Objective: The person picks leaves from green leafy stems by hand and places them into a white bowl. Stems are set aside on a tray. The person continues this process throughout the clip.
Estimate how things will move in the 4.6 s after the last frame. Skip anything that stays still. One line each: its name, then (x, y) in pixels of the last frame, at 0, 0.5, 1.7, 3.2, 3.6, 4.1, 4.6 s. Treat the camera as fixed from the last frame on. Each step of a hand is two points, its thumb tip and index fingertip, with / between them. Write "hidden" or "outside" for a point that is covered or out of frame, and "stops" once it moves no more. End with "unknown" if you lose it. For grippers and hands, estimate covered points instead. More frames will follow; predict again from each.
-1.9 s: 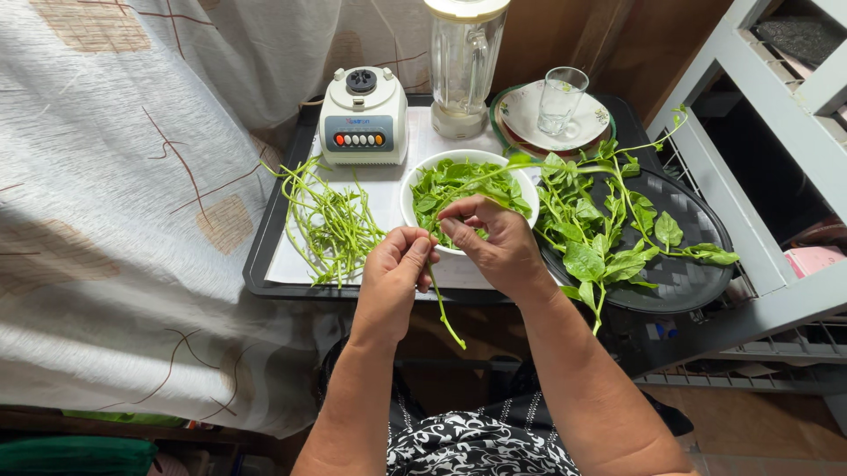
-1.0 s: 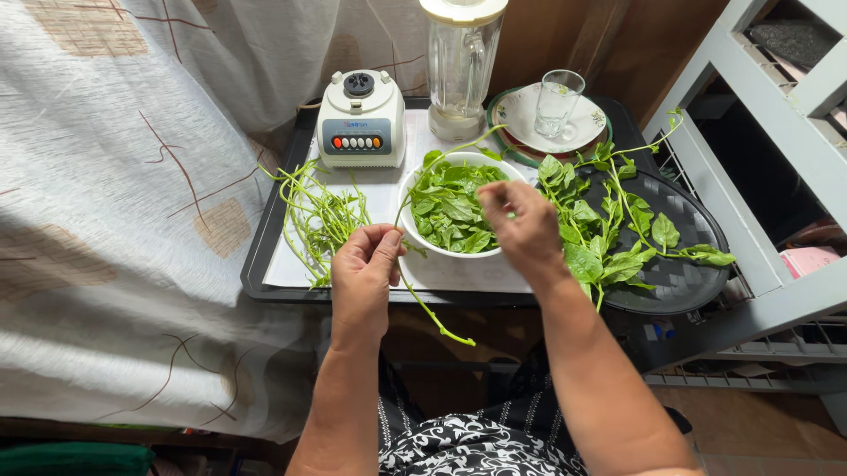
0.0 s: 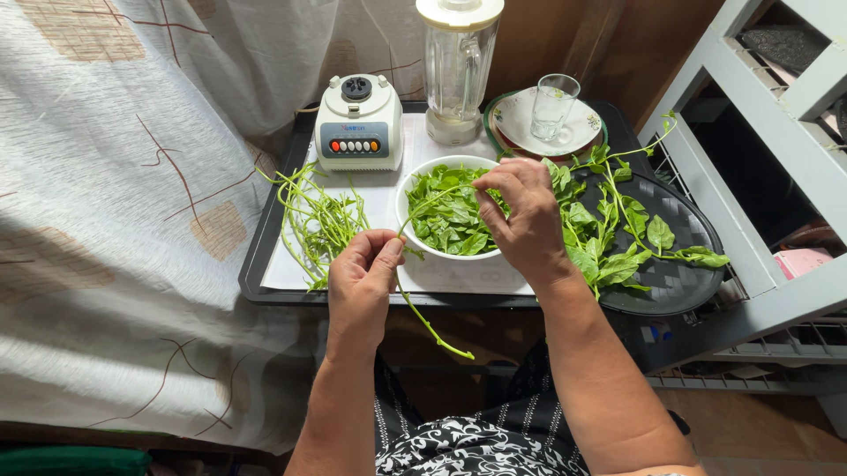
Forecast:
long thin green stem, mostly stripped: (406, 223) (406, 226) (433, 242) (406, 234) (409, 235) (421, 238) (392, 226)
left hand: (398, 242)/(402, 240) (395, 244)/(398, 243) (427, 256)/(427, 258) (400, 241)/(401, 246) (408, 242)/(409, 246) (417, 245)/(417, 248) (390, 231)/(391, 232)
right hand: (479, 196)/(481, 185) (505, 180)/(508, 176) (475, 207)/(475, 202) (508, 166)/(505, 164) (447, 219)/(437, 210) (447, 231)/(438, 228) (482, 185)/(480, 171)

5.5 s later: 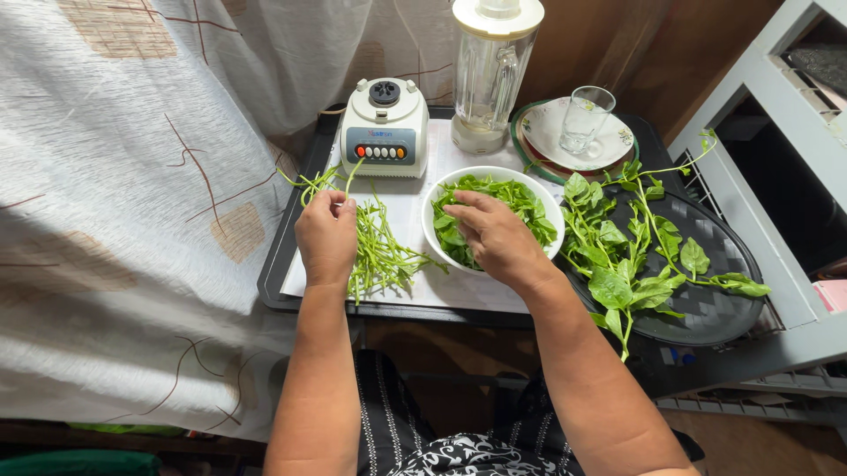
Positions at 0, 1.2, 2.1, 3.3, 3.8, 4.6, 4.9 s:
leafy green vine stem: (586, 212) (586, 212) (586, 212) (586, 212) (580, 204) (623, 153) (566, 188)
left hand: (351, 201)/(344, 200) (490, 219)/(481, 189) (482, 231)/(473, 211) (471, 209)/(479, 190) (484, 216)/(481, 194) (511, 215)/(513, 192) (521, 195)/(537, 171)
right hand: (459, 227)/(445, 207) (494, 229)/(498, 191) (489, 234)/(492, 209) (510, 212)/(490, 190) (570, 217)/(576, 209) (630, 147)/(635, 138) (555, 184)/(547, 178)

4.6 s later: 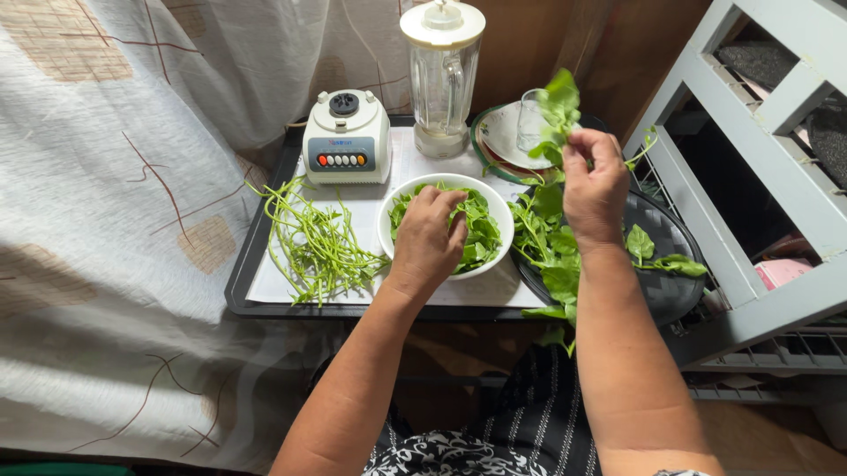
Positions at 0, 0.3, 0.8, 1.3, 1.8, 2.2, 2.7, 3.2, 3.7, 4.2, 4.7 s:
leafy green vine stem: (561, 152) (509, 187) (468, 209) (436, 192) (386, 173) (367, 158) (374, 123) (394, 170) (413, 188) (419, 187) (424, 187)
left hand: (463, 216)/(463, 194) (468, 196)/(478, 172) (448, 201)/(452, 197) (379, 182)/(383, 179) (308, 191)/(307, 189) (323, 204)/(323, 200) (346, 183)/(344, 176) (376, 202)/(371, 196) (417, 215)/(409, 208) (424, 214)/(419, 206) (430, 216)/(426, 207)
right hand: (569, 146)/(573, 138) (503, 184)/(494, 179) (499, 194)/(498, 186) (531, 203)/(533, 202) (521, 223)/(537, 202) (511, 214)/(523, 192) (469, 230)/(467, 211) (462, 224)/(473, 183) (458, 222)/(454, 208) (465, 215)/(459, 198) (439, 227)/(439, 217)

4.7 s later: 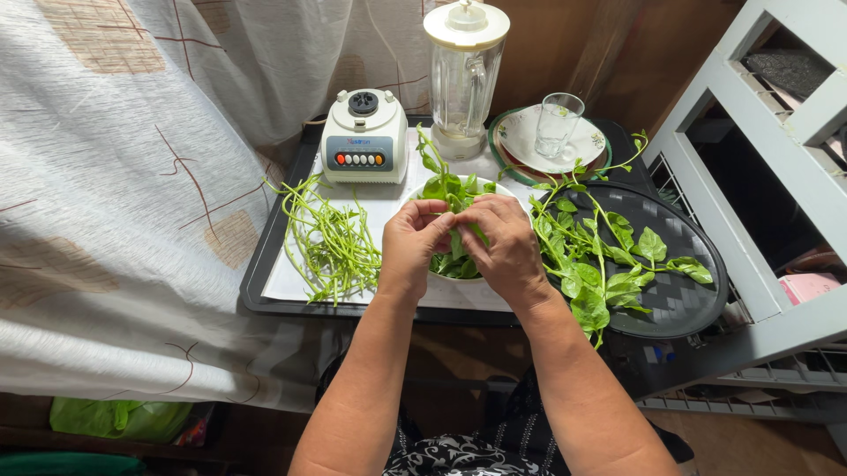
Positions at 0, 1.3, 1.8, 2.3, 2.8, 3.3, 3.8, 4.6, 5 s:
leafy green vine stem: (447, 188) (424, 185) (436, 186) (432, 184) (424, 186) (429, 185) (436, 185) (417, 184) (413, 185)
left hand: (451, 216)/(446, 207) (429, 214)/(424, 206) (435, 217)/(431, 208) (438, 218)/(434, 209) (425, 214)/(423, 207) (436, 229)/(439, 213) (439, 232)/(439, 205) (418, 229)/(414, 201) (413, 230)/(409, 201)
right hand: (461, 229)/(461, 218) (503, 199)/(505, 185) (449, 241)/(448, 228) (450, 233)/(455, 225) (474, 215)/(473, 211) (439, 215)/(437, 203) (447, 223)/(446, 214) (422, 227)/(418, 215) (423, 234)/(416, 223)

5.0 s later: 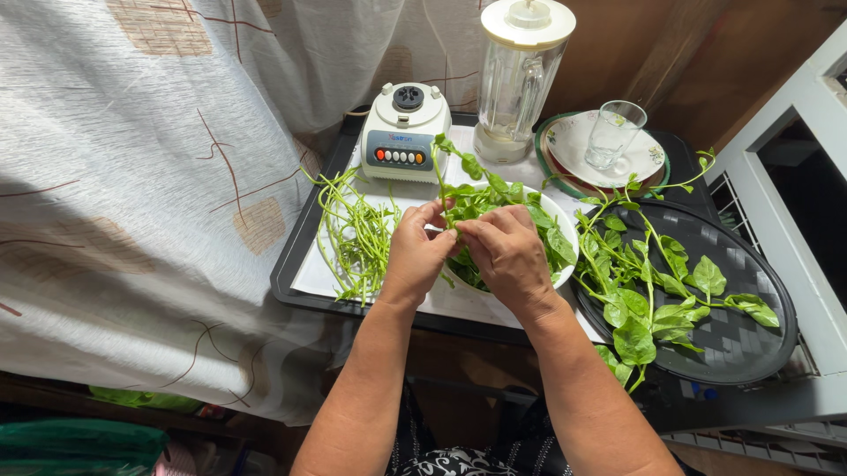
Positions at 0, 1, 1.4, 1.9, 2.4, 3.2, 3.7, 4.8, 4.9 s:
left hand: (455, 232)/(453, 200) (457, 232)/(458, 200) (466, 237)/(463, 196) (468, 243)/(469, 198) (454, 238)/(448, 200) (462, 248)/(466, 209) (461, 212)/(463, 215) (456, 217)/(460, 212) (457, 218)/(462, 212)
right hand: (467, 238)/(461, 226) (526, 208)/(525, 199) (472, 236)/(472, 225) (479, 233)/(482, 229) (503, 206)/(501, 194) (473, 223)/(473, 210) (472, 242)/(472, 230) (467, 233)/(470, 223) (471, 233)/(473, 224)

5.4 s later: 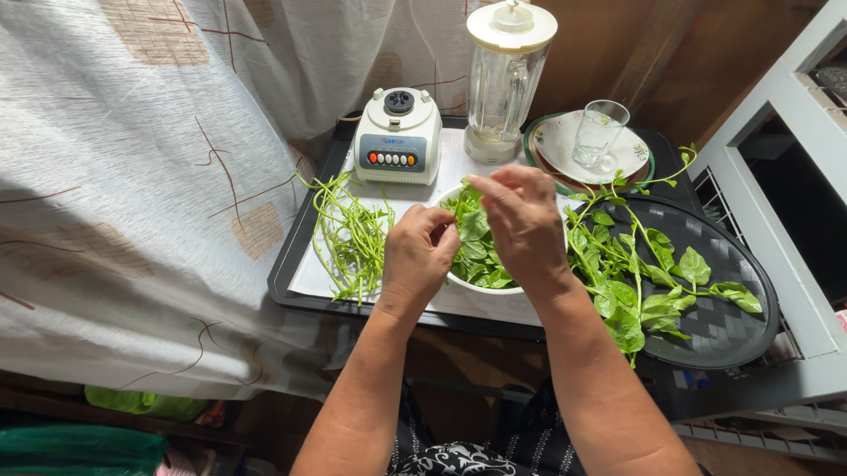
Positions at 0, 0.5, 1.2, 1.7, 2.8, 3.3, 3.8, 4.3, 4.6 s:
leafy green vine stem: (459, 205) (468, 206) (466, 209) (435, 169) (491, 179) (479, 172) (484, 186) (461, 209) (467, 214)
left hand: (456, 229)/(453, 221) (465, 227)/(464, 219) (443, 220)/(445, 230) (407, 207)/(416, 217) (444, 229)/(451, 235) (434, 228)/(441, 236) (434, 233)/(442, 241) (430, 229)/(442, 239) (440, 236)/(443, 241)
right hand: (482, 202)/(473, 178) (474, 220)/(475, 210) (474, 248)/(474, 240) (502, 220)/(504, 207) (455, 228)/(451, 225) (489, 215)/(485, 198) (462, 208)/(463, 195) (450, 240)/(448, 233) (441, 261)/(439, 251)

